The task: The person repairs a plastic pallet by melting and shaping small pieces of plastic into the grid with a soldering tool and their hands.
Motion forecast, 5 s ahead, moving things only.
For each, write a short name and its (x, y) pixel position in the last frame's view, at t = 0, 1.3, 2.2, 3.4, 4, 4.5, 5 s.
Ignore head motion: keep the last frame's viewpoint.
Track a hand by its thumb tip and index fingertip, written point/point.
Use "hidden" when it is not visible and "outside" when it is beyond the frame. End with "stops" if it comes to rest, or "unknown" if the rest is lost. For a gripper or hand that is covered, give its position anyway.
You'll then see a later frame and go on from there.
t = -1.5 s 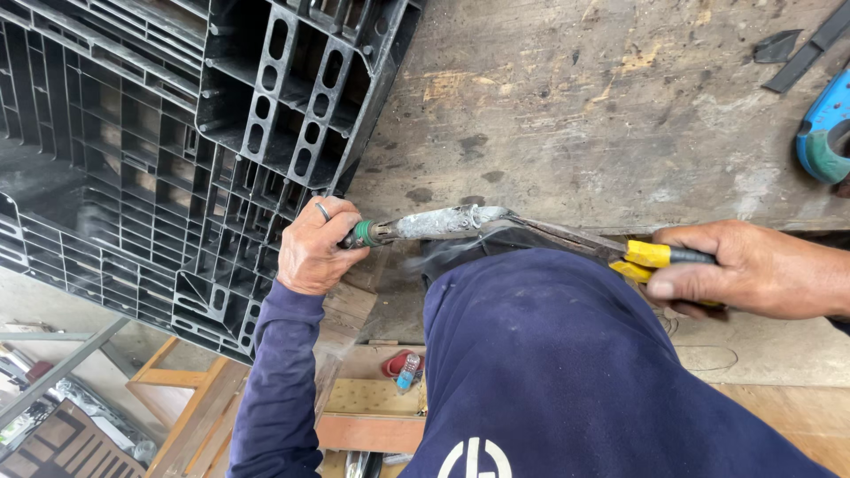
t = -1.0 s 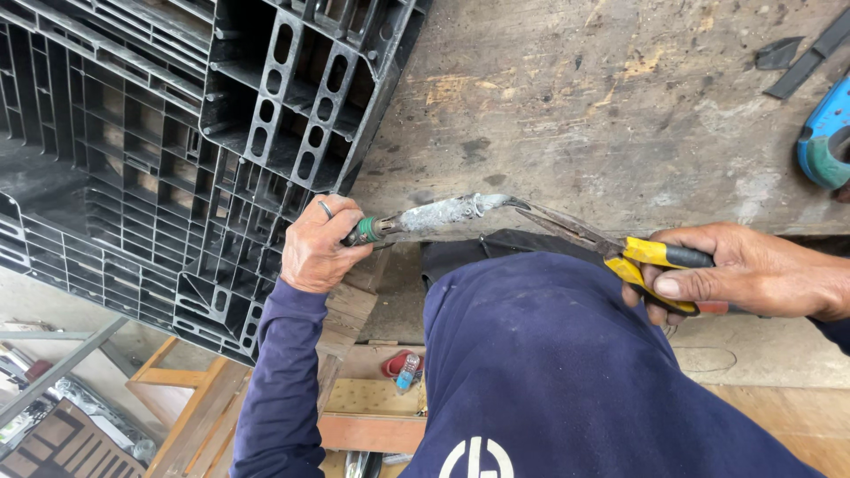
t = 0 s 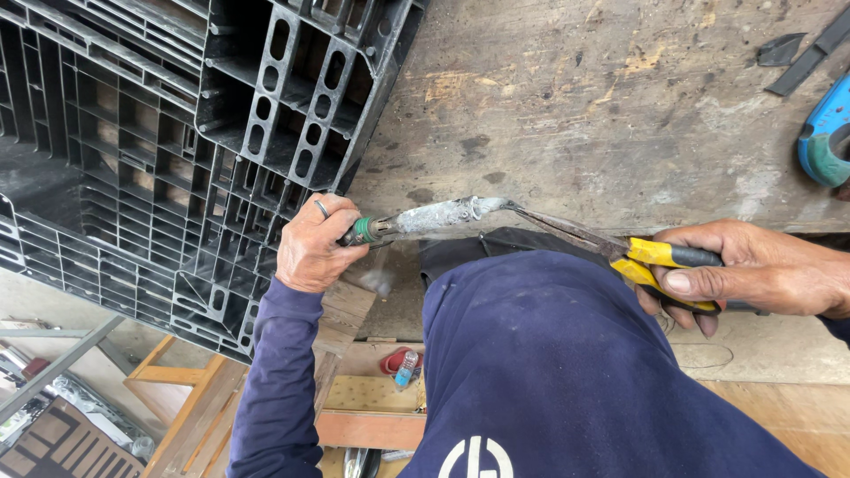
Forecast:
green-handled soldering iron: (389, 226) (542, 148) (708, 188) (436, 238) (390, 317) (392, 304) (407, 298)
yellow-handled long-nose pliers: (628, 255) (715, 120) (467, 245) stops
crumpled grey rag: hidden hidden hidden (329, 342) (276, 312) (267, 312) (246, 316)
left hand: (366, 239)/(358, 215) (544, 198)/(518, 186) (729, 234)/(699, 215) (339, 339)/(321, 333) (285, 309)/(262, 303) (280, 309)/(249, 304) (264, 306)/(221, 310)
right hand: (660, 280)/(640, 285) (662, 144)/(677, 142) (718, 246)/(710, 225) (452, 282)/(457, 257) (423, 363)/(401, 312) (422, 349)/(401, 293) (438, 341)/(420, 284)

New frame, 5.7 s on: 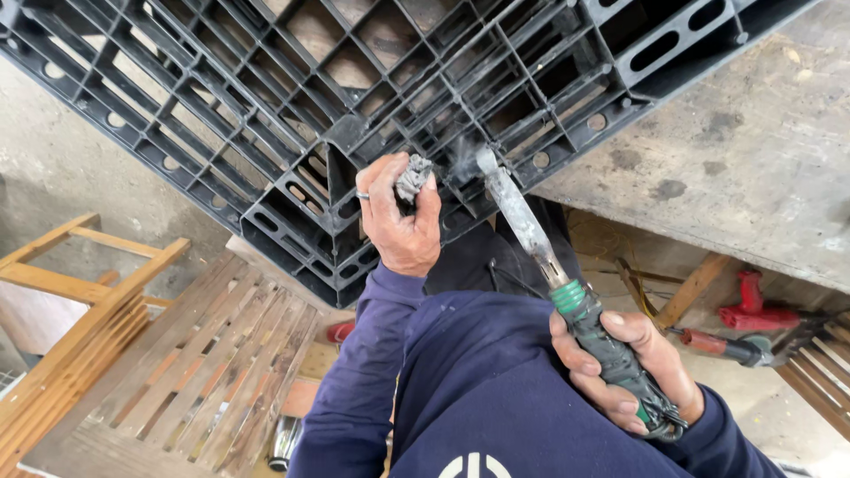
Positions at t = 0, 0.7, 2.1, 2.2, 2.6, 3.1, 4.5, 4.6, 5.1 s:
green-handled soldering iron: (560, 283) (590, 301) (613, 313) (603, 305) (584, 267) (595, 275) (569, 105) (566, 110) (643, 224)
crumpled grey rag: (413, 179) (416, 177) (438, 142) (428, 107) (421, 33) (420, 23) (406, 25) (411, 26) (415, 19)
left hand: (430, 180)/(402, 164) (430, 180)/(404, 160) (453, 154)/(452, 135) (428, 122)/(410, 103) (430, 38)/(405, 15) (431, 28)/(406, 7) (415, 21)/(397, 3) (416, 21)/(397, 2) (418, 20)/outside
right hand: (612, 316)/(559, 333) (606, 364)/(596, 309) (645, 371)/(634, 318) (652, 364)/(620, 327) (652, 303)/(580, 296) (674, 305)/(592, 306) (628, 100)/(610, 84) (632, 118)/(613, 105) (723, 267)/(700, 255)

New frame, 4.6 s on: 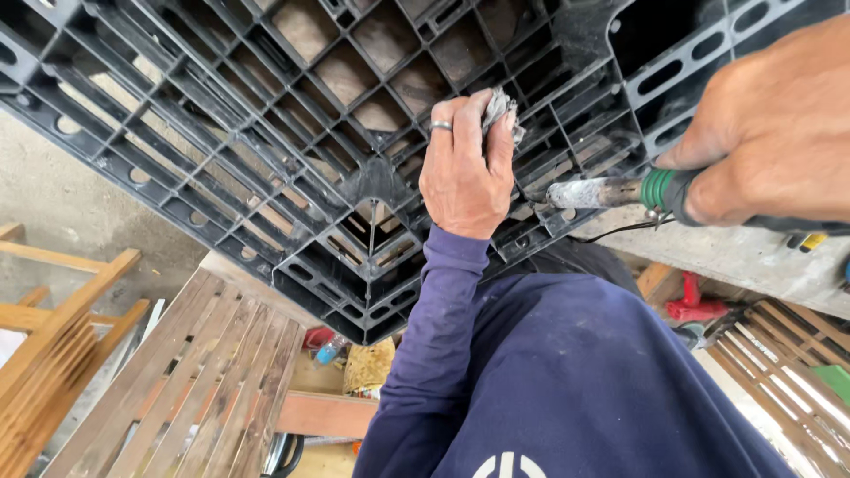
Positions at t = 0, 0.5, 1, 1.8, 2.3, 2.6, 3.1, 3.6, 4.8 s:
green-handled soldering iron: (637, 190) (678, 271) (658, 289) (671, 275) (739, 242) (755, 224) (774, 146) outside outside
crumpled grey rag: (501, 114) (506, 109) (503, 112) (499, 119) (489, 177) (554, 184) (697, 191) hidden outside
left hand: (506, 110)/(487, 92) (507, 109)/(490, 83) (510, 117)/(489, 95) (505, 122)/(484, 101) (506, 197)/(487, 171) (563, 193)/(548, 167) (702, 187)/(704, 161) (802, 131)/(832, 97) outside
right hand: (716, 215)/(681, 186) (759, 320)/(729, 301) (724, 301)/(753, 366) (735, 283)/(746, 338) (801, 276)/(743, 279) (792, 308)/(731, 250) (730, 207)/(769, 158) outside (823, 153)/outside

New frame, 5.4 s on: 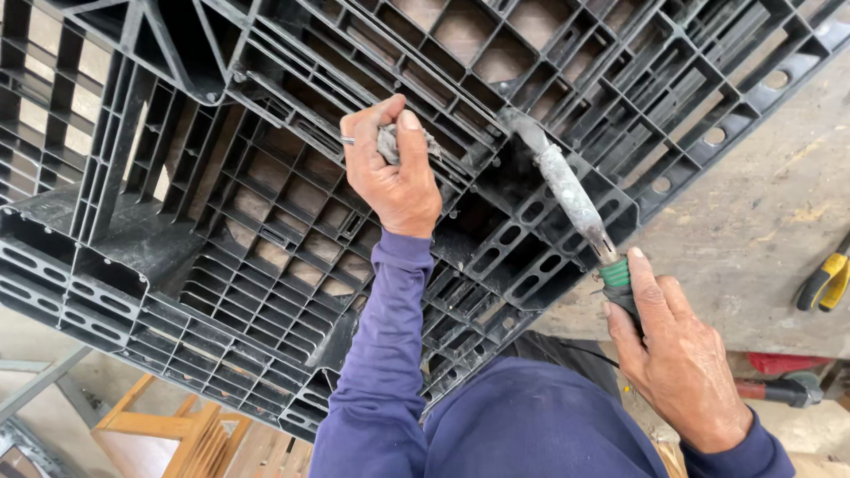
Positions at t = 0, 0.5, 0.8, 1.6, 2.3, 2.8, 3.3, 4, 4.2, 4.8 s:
green-handled soldering iron: (607, 255) (597, 261) (596, 258) (593, 310) (599, 327) (599, 294) (608, 292) (625, 277) (608, 267) (678, 257)
crumpled grey rag: (394, 143) (403, 145) (424, 144) hidden hidden (451, 132) (463, 124) (487, 140) hidden hidden
left hand: (400, 118)/(395, 108) (419, 116)/(412, 106) (439, 121)/(429, 108) (461, 121)/(460, 96) (459, 117)/(452, 91) (467, 114)/(456, 88) (471, 112)/(460, 85) (499, 146)/(483, 101) (502, 159)/(491, 103) (559, 181)/(555, 153)
right hand: (610, 315)/(637, 250) (603, 320)/(624, 251) (601, 317)/(623, 250) (613, 359)/(607, 311) (654, 360)/(582, 338) (656, 330)/(584, 314) (665, 330)/(588, 317) (633, 335)/(621, 288) (619, 330)/(616, 281) (670, 321)/(677, 264)

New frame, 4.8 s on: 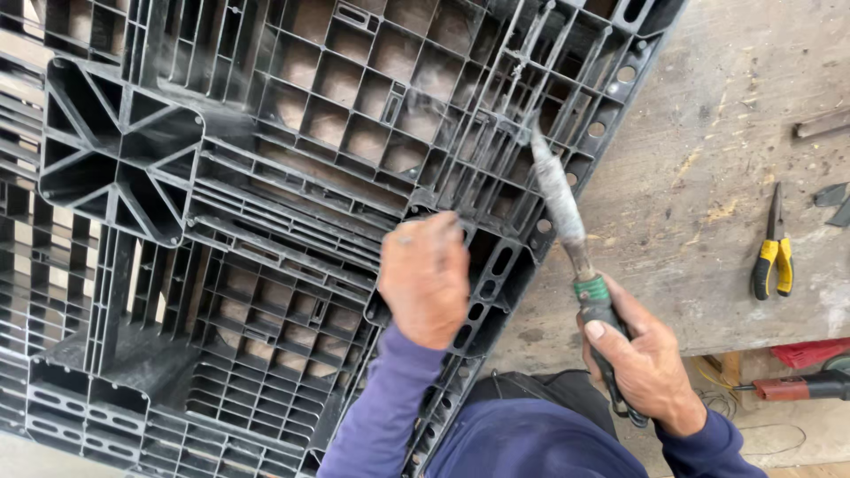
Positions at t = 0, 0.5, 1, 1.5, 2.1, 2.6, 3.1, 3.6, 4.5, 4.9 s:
green-handled soldering iron: (584, 271) (740, 275) (681, 375) (646, 467) outside (585, 475) outside (578, 473) (596, 461) outside
black plastic pallet: (226, 199) (283, 247) (331, 334) (339, 389) (314, 390) stops
crumpled grey rag: hidden hidden hidden hidden (445, 363) (431, 354) (432, 350) (428, 350) (427, 351) (433, 357)
left hand: (456, 235)/(446, 216) (591, 226)/(558, 169) (530, 402)/(507, 355) (491, 428)/(473, 404) (466, 374)/(465, 368) (452, 345)/(445, 346) (449, 342)/(444, 339) (447, 340)/(442, 336) (448, 342)/(441, 338) (465, 361)/(454, 351)
right hand: (591, 326)/(589, 276) (727, 337)/(753, 291) (692, 437)/(674, 390) outside/(640, 477) outside outside outside outside outside outside

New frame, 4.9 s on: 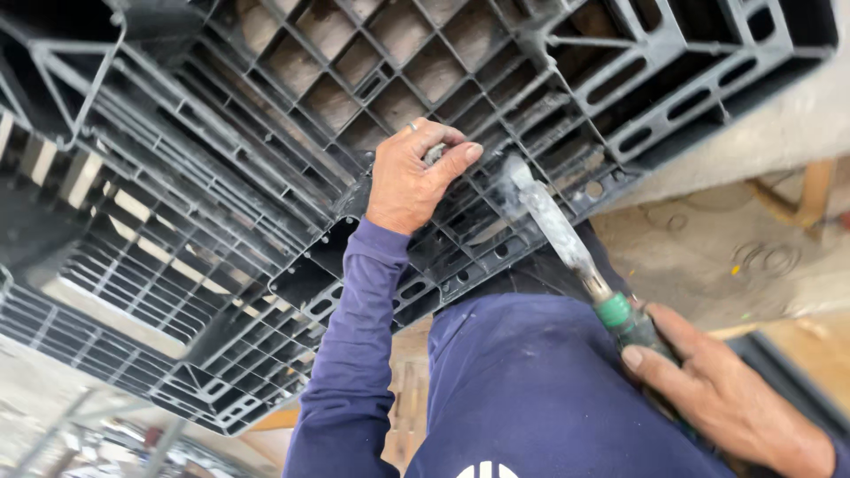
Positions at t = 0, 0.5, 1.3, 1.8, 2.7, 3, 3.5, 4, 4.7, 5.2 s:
green-handled soldering iron: (602, 293) (603, 247) (621, 236) (650, 270) (559, 325) (529, 307) (523, 300) (526, 300) (528, 305) (539, 301)
crumpled grey rag: (434, 154) (431, 145) (433, 150) (389, 136) (407, 123) (427, 144) (421, 143) (419, 144) (405, 142) (405, 145)
left hand: (474, 152)/(461, 146) (468, 152)/(456, 155) (467, 158)/(457, 157) (419, 119)/(416, 108) (410, 124)/(402, 97) (444, 145)/(444, 121) (435, 145)/(436, 123) (432, 148)/(434, 129) (424, 142)/(421, 120) (421, 144)/(418, 123)
right hand: (627, 355)/(615, 312) (639, 314)/(641, 296) (678, 288)/(669, 283) (710, 346)/(692, 298) (575, 389)/(552, 336) (550, 373)/(527, 353) (531, 402)/(523, 366) (534, 400)/(526, 368) (554, 391)/(536, 343) (589, 355)/(591, 380)

